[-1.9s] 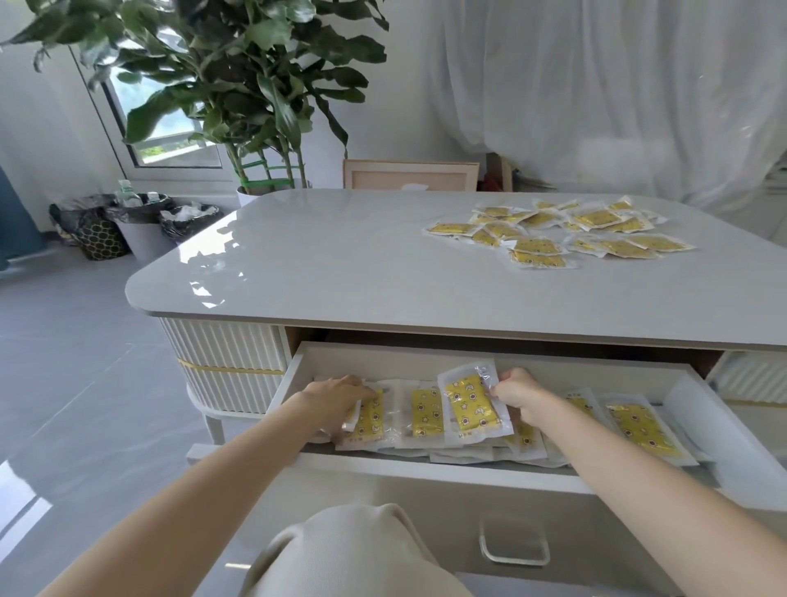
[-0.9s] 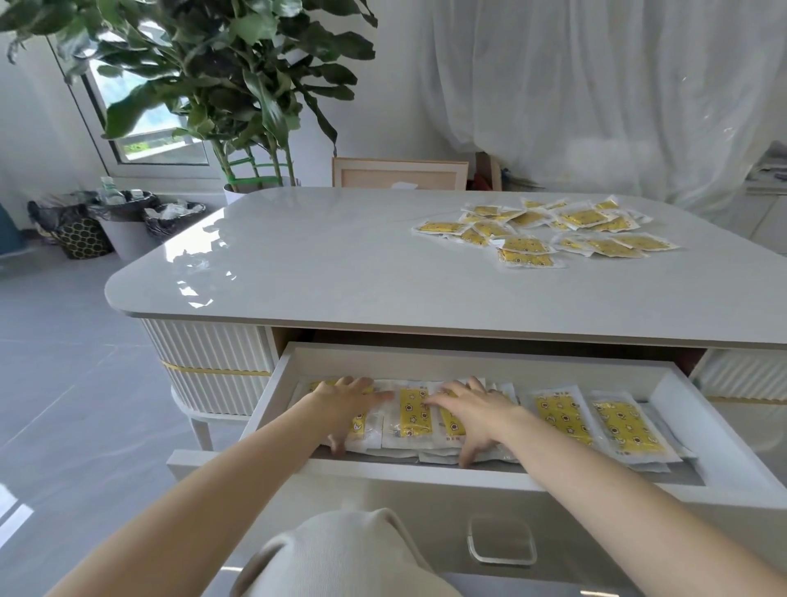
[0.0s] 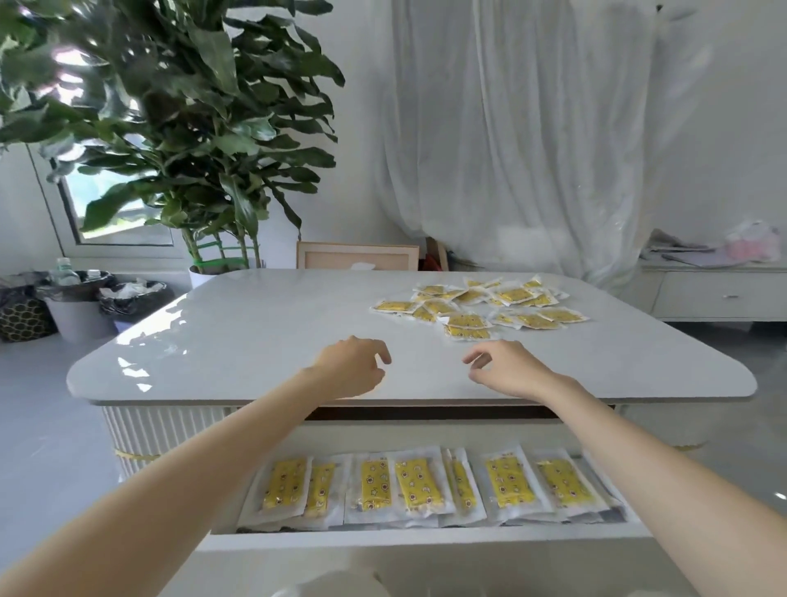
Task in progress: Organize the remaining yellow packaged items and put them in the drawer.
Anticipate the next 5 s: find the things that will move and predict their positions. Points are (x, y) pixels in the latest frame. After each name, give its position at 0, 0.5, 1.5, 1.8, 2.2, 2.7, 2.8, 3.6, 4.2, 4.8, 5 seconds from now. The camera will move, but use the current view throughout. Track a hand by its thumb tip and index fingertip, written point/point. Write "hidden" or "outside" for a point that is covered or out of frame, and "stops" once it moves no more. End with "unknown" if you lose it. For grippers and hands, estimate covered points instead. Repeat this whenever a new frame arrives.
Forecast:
yellow packet: (395, 306) (395, 306) (389, 314) (378, 325) (357, 343) (348, 350) (347, 350) (345, 351) (345, 351) (355, 354) (356, 356)
yellow packet: (466, 321) (466, 321) (461, 327) (457, 336) (453, 349) (450, 357) (448, 356) (446, 343) (455, 363) stops
yellow packet: (467, 332) (467, 332) (452, 340) (446, 352) (445, 364) (460, 377) (462, 378) (473, 379) (473, 379) (457, 386) (454, 381)
yellow packet: (423, 314) (423, 314) (427, 321) (417, 331) (403, 352) (398, 362) stops
yellow packet: (439, 308) (439, 308) (438, 309) (427, 316) (409, 334) (405, 345) stops
left hand: (379, 365)/(389, 358) (416, 334)/(409, 311) (428, 321)/(433, 311) (417, 333)/(425, 323) (401, 353)/(411, 342) (397, 366)/(403, 345) (398, 365)/(398, 337) (398, 366)/(392, 338) (399, 365)/(389, 340) (344, 349)/(365, 320) (345, 357)/(365, 340)
right hand: (470, 372)/(462, 362) (469, 333)/(471, 315) (457, 329)/(450, 324) (452, 341)/(444, 335) (455, 357)/(441, 356) (454, 348)/(461, 347) (436, 358)/(453, 347) (469, 352)/(475, 327) (448, 366)/(486, 348) (454, 373)/(477, 342) (451, 370)/(470, 334)

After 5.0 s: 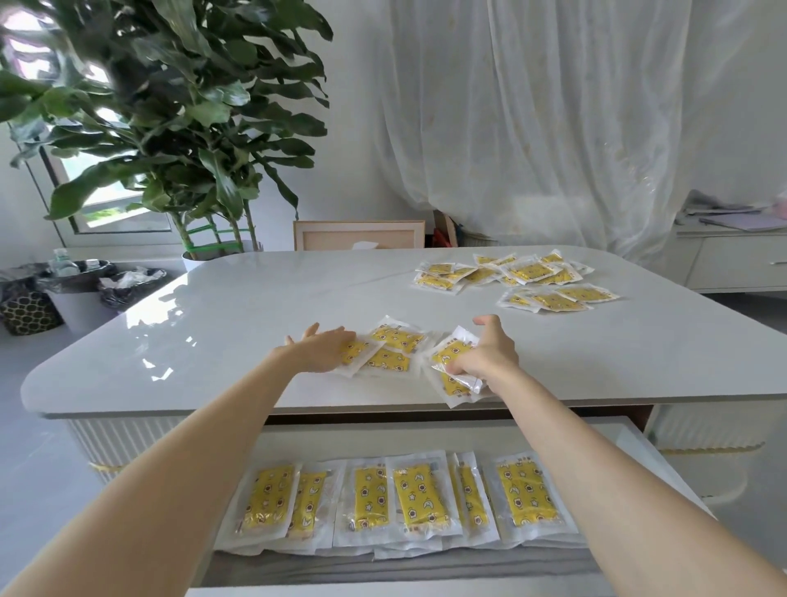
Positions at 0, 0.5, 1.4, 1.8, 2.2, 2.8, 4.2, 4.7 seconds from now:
yellow packet: (348, 351) (345, 358) (423, 410) (484, 498) (496, 479) (519, 495) (510, 492) (510, 492)
yellow packet: (456, 354) (460, 359) (502, 450) (572, 454) (585, 438) (594, 450) (616, 484) (616, 484)
yellow packet: (457, 383) (453, 387) (508, 513) (574, 509) (575, 482) (575, 489) stops
left hand: (331, 355)/(356, 333) (349, 375)/(339, 351) (434, 418)/(411, 396) (489, 497)/(469, 488) (476, 481)/(476, 470) (533, 543)/(544, 488) (506, 475)/(508, 447) (395, 371)/(390, 346)
right hand: (453, 369)/(476, 325) (446, 375)/(471, 345) (501, 486)/(490, 446) (569, 486)/(573, 466) (577, 454)/(596, 435) (610, 447)/(613, 438) (542, 438)/(523, 424) (463, 367)/(451, 351)

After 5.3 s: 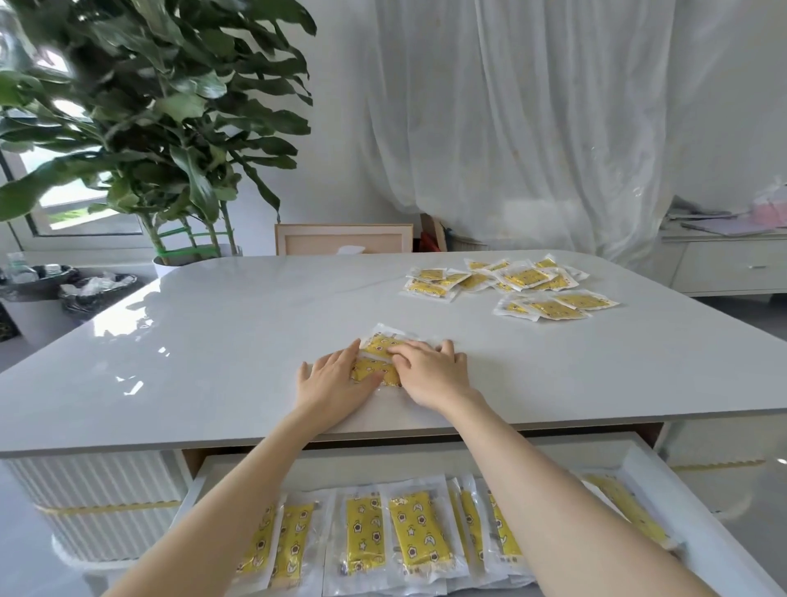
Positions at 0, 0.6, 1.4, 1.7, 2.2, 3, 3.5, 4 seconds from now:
yellow packet: (374, 372) (379, 375) (378, 387) (412, 416) (470, 519) (483, 518) (480, 518) (477, 509)
yellow packet: (386, 346) (427, 357) (448, 378) (484, 405) (542, 501) (551, 497) (551, 497) (555, 506)
left hand: (380, 366)/(358, 335) (380, 369)/(355, 338) (373, 380)/(352, 373) (406, 410)/(391, 403) (471, 537)/(451, 500) (521, 580)/(510, 502) (518, 539)/(511, 488) (490, 406)/(500, 388)
right hand: (399, 351)/(385, 346) (420, 369)/(456, 341) (453, 385)/(466, 381) (499, 424)/(498, 424) (584, 528)/(578, 530) (590, 530)/(554, 480) (579, 512)/(549, 482) (595, 397)/(567, 377)

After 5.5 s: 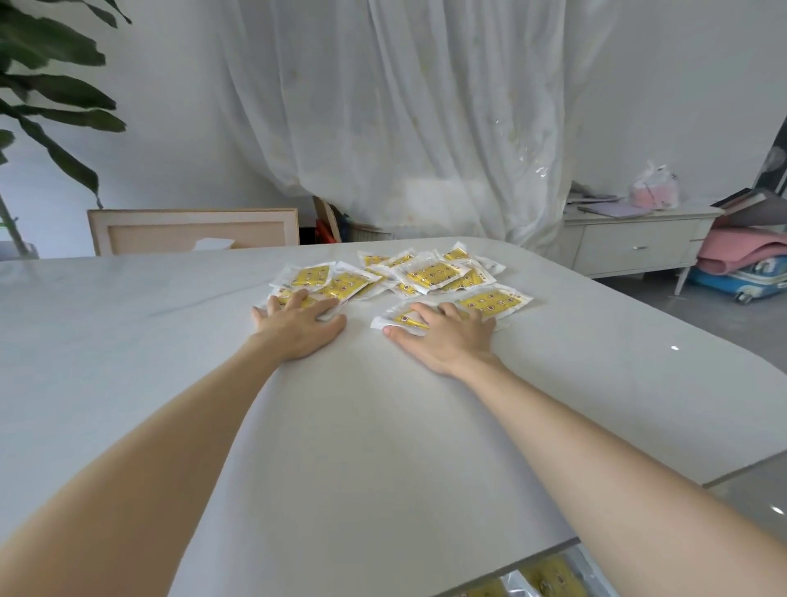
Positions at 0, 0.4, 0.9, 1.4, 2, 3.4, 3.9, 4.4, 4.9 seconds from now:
yellow packet: (299, 302) (280, 330) (260, 336) (240, 342) (167, 428) (97, 555) (42, 576) outside outside
yellow packet: (346, 286) (345, 308) (324, 348) (338, 338) (300, 404) (200, 520) (183, 527) outside outside
yellow packet: (311, 276) (305, 295) (277, 329) (276, 309) (210, 372) (98, 486) stops
yellow packet: (450, 315) (413, 349) (408, 389) (414, 353) (386, 409) (406, 434) stops
yellow packet: (408, 320) (381, 356) (369, 404) hidden hidden hidden hidden hidden (342, 587)
yellow packet: (491, 302) (459, 319) (462, 346) (401, 369) stops
left hand: (343, 317)/(337, 298) (330, 345)/(326, 322) (279, 360)/(283, 353) (330, 318)/(323, 303) (268, 380)/(278, 357) (110, 575)/(34, 518) outside/(1, 537) outside outside
right hand: (388, 327)/(413, 309) (353, 370)/(376, 335) (352, 375)/(372, 388) (380, 350)/(391, 337) (335, 409)/(350, 388) (156, 576)/(272, 456) (155, 581)/(230, 444) outside outside

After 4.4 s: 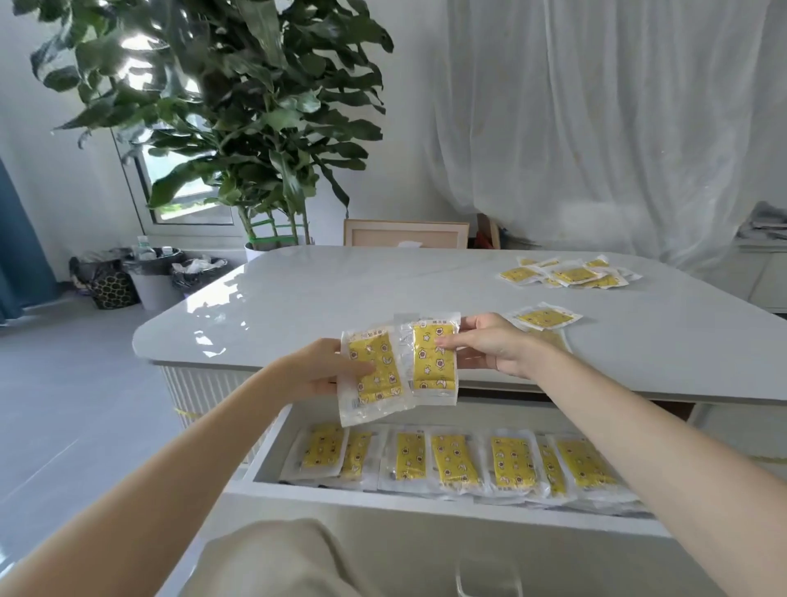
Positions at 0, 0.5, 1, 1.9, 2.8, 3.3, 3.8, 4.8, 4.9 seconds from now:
yellow packet: (375, 367) (344, 457) (377, 452) (376, 462) stops
yellow packet: (433, 357) (437, 460) (427, 448) (430, 462) (437, 464) stops
yellow packet: (424, 322) (424, 322) (424, 322) (424, 322) (441, 321) (443, 328) (434, 345) (420, 409) (413, 433)
yellow packet: (548, 340) (548, 340) (548, 340) (548, 340) (532, 340) (527, 342) (524, 342) (497, 389) (491, 422)
left hand: (374, 372)/(371, 366) (347, 457)/(344, 448) (369, 441)/(348, 416) (376, 464)/(394, 438) (440, 332)/(440, 314) (455, 331)/(438, 316) (460, 345)/(421, 328) (431, 397)/(426, 391) (423, 421)/(419, 415)
right hand: (434, 346)/(436, 338) (437, 435)/(439, 443) (437, 453)/(439, 444) (435, 478)/(421, 441) (510, 343)/(516, 334) (509, 347)/(518, 340) (503, 352)/(522, 329) (497, 392)/(488, 376) (499, 421)/(486, 405)

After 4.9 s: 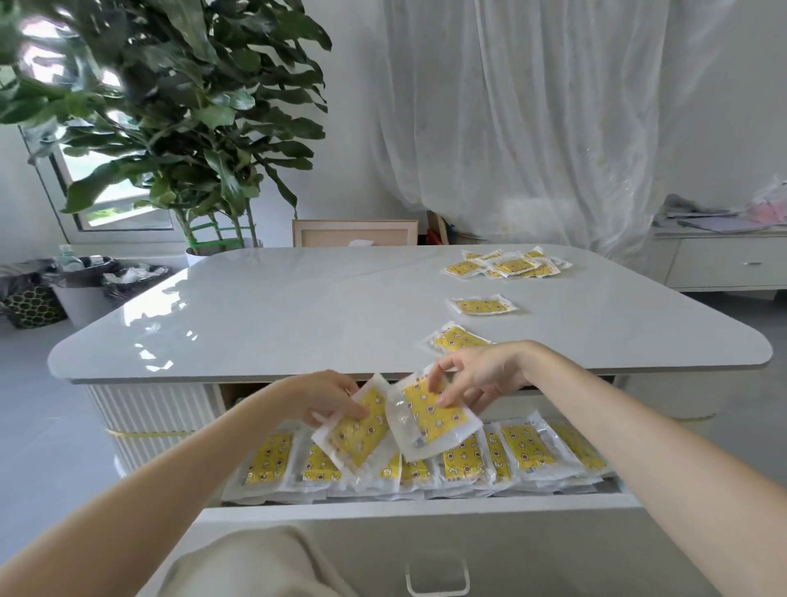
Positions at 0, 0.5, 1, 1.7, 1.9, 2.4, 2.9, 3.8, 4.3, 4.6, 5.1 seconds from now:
yellow packet: (360, 427) (352, 454) stops
yellow packet: (434, 409) (436, 454) (440, 455) (438, 455) (444, 452) stops
yellow packet: (462, 341) (462, 341) (462, 341) (462, 341) (462, 341) (454, 342) (460, 339) (393, 332) (388, 327) (393, 346) (420, 409)
yellow packet: (482, 305) (482, 305) (482, 305) (482, 305) (482, 305) (482, 305) (482, 305) (465, 324) (457, 337) (465, 347) (503, 421)
left hand: (368, 414)/(365, 409) (343, 446)/(330, 435) (376, 476)/(372, 422) (372, 462)/(379, 428) (379, 432)/(388, 410) (414, 345)/(421, 333) (477, 347)/(456, 325) (410, 329)/(385, 329) (394, 323)/(390, 323) (402, 343)/(389, 341) (424, 405)/(420, 398)
right hand: (438, 407)/(427, 392) (450, 445)/(435, 430) (438, 477)/(421, 436) (425, 482)/(412, 445) (410, 422)/(396, 410) (468, 353)/(458, 344) (488, 326)/(485, 304) (473, 315)/(491, 341) (441, 346)/(474, 317) (454, 356)/(461, 323) (512, 429)/(495, 413)

